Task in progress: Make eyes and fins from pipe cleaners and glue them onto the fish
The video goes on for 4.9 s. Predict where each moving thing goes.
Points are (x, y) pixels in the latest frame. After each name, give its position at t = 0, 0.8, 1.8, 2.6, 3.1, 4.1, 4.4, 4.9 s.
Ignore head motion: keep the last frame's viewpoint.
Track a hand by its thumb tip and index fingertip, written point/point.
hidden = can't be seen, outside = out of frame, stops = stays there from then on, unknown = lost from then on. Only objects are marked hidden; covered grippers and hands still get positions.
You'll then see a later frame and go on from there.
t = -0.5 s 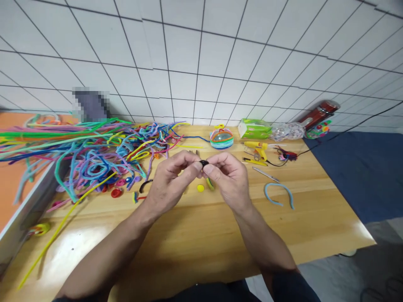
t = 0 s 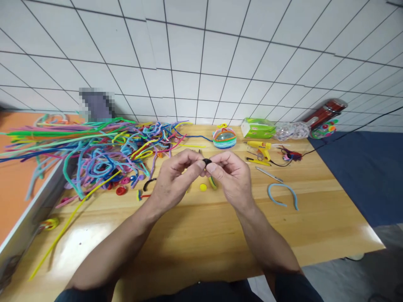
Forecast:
right hand: (205, 164)/(208, 165) (205, 164)/(208, 165) (206, 165)/(209, 165) (206, 166)/(209, 166) (204, 161)/(207, 162) (205, 160)/(208, 160) (204, 160)/(208, 159) (207, 159)/(209, 156)

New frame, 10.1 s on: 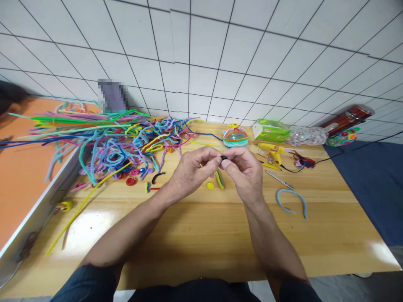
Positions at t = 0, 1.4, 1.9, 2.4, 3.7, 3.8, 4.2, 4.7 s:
right hand: (221, 161)/(222, 156) (229, 157)/(224, 155) (228, 157)/(223, 154) (229, 157)/(223, 154) (233, 154)/(222, 157) stops

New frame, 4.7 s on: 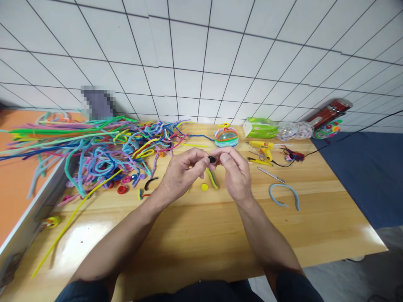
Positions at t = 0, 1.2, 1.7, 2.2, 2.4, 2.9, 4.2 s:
right hand: (221, 153)/(210, 155) (219, 151)/(219, 153) (231, 143)/(228, 157) (214, 158)/(215, 153) (211, 160)/(213, 155) stops

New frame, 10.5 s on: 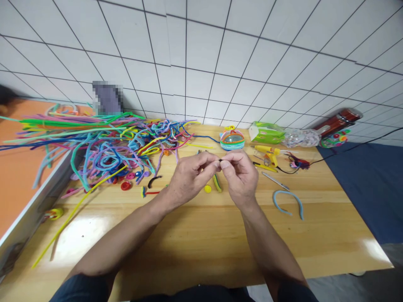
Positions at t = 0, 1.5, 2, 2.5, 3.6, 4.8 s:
left hand: (217, 164)/(220, 168) (216, 161)/(217, 167) (217, 163)/(218, 169) (219, 159)/(214, 164) stops
right hand: (221, 161)/(221, 161) (221, 162)/(221, 155) (221, 161)/(220, 160) (220, 160)/(221, 154) (217, 162)/(216, 158) (216, 161)/(212, 156)

